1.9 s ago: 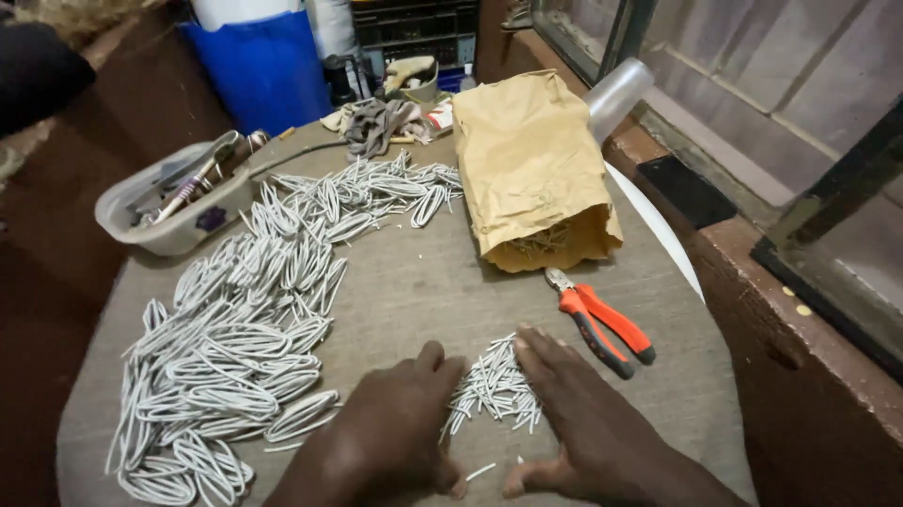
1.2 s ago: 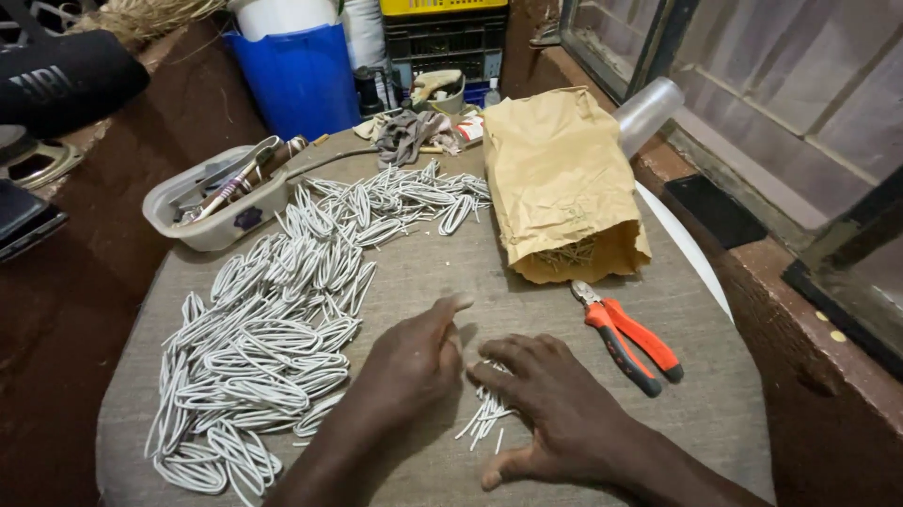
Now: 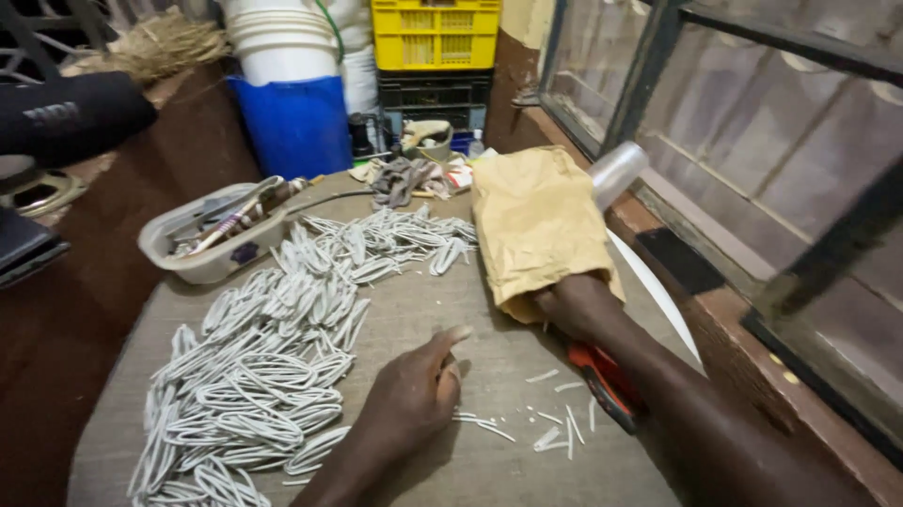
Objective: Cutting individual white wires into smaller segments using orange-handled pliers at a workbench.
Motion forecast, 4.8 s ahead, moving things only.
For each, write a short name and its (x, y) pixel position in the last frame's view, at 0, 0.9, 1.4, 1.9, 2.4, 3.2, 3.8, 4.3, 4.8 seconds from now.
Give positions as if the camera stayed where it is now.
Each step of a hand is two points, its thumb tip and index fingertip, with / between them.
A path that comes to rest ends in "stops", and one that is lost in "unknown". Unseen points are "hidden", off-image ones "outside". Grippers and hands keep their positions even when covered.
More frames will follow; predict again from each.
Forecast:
bunch of short white wire pieces: (557, 427) (520, 434) (532, 435) (529, 434) (532, 439) (517, 414) (514, 419) (508, 402) (522, 414)
left hand: (457, 369)/(470, 333) (491, 424)/(492, 445) (494, 442)/(481, 437) (491, 447)/(494, 440) (507, 465)/(497, 433) (502, 423)/(486, 434) (509, 404)/(519, 432) (472, 370)/(482, 351) (463, 373)/(471, 349)
right hand: (531, 287)/(540, 245) (531, 387)/(524, 367) (563, 464)/(565, 408) (574, 423)/(550, 413) (571, 497)/(559, 421) (534, 432)/(516, 402) (509, 429)/(513, 425) (525, 403)/(505, 412) (557, 281)/(555, 281)

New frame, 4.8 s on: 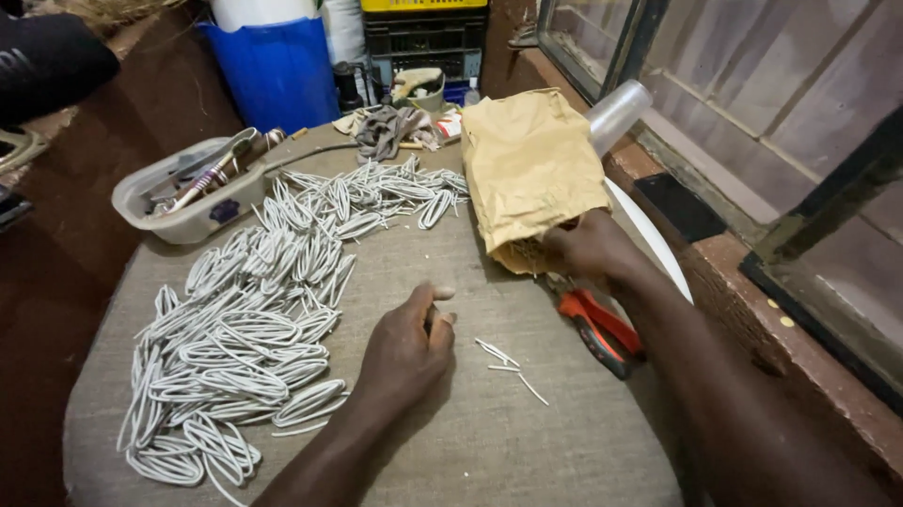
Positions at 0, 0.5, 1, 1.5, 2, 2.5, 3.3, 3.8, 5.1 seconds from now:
bunch of short white wire pieces: (505, 363) (505, 363) (510, 376) (499, 375) (514, 346) (549, 249) stops
left hand: (445, 327)/(454, 304) (480, 363)/(489, 361) (495, 358)/(483, 379) (482, 353)/(499, 315) (447, 338)/(460, 282) (444, 334)/(474, 295) (460, 341)/(487, 314) (455, 348)/(488, 324) (454, 348)/(488, 323)
right hand: (543, 231)/(542, 232) (550, 275)/(551, 273) (537, 394)/(538, 407) (508, 392)/(514, 395) (535, 354)/(533, 371) (599, 258)/(578, 258) (645, 215)/(673, 200) (639, 218)/(676, 187) (641, 216)/(690, 164)

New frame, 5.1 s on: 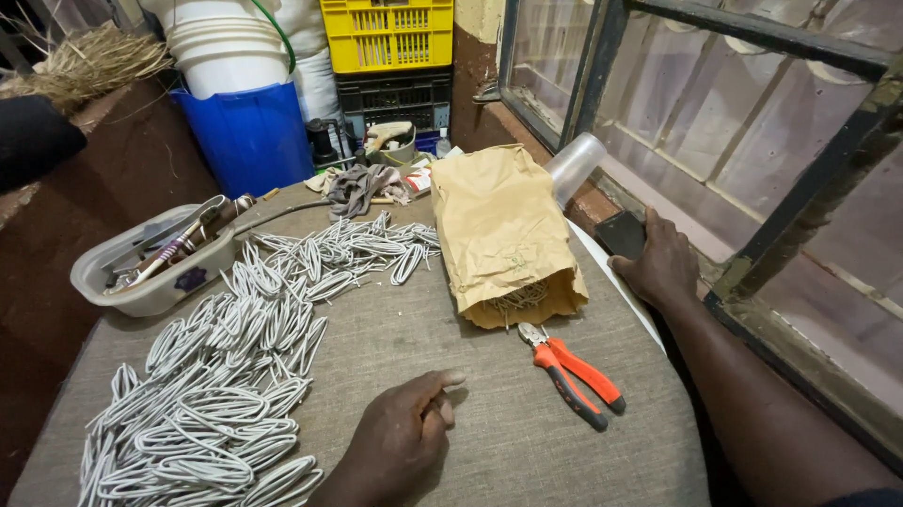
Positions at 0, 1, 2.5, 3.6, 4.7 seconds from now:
left hand: (430, 411)/(464, 381) (430, 414)/(465, 389) (434, 411)/(463, 389) (419, 260)/(429, 224) (427, 237)/(424, 220)
right hand: (609, 259)/(650, 208) (609, 262)/(649, 211) (611, 253)/(649, 228) (548, 394)/(569, 351) (558, 388)/(571, 349)

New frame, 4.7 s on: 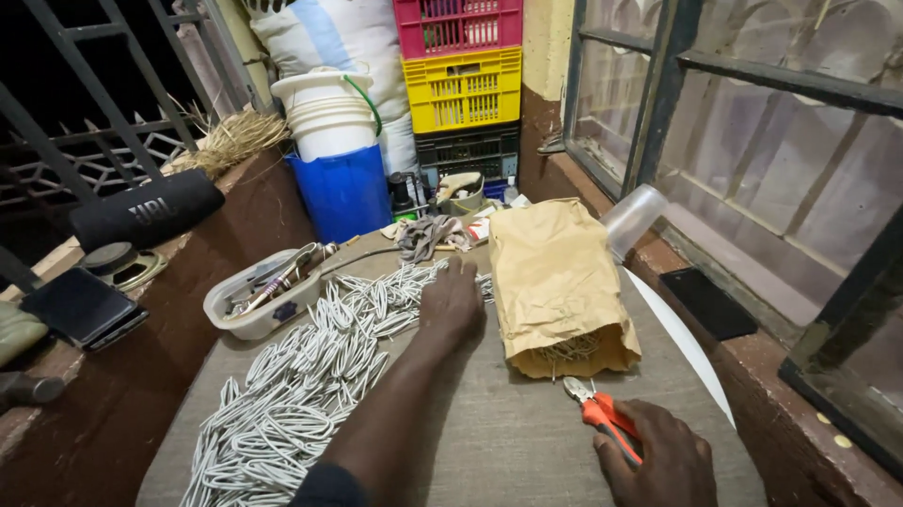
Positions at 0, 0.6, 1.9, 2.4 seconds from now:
bunch of looped white wires: (420, 284) (415, 281) (337, 326) (340, 305)
left hand: (475, 283)/(474, 267) (417, 291)/(404, 298) (325, 351)/(306, 331) (369, 347)/(366, 318)
right hand: (600, 442)/(616, 403) (610, 433)/(605, 412) (361, 337)/(356, 318) (369, 311)/(365, 277)

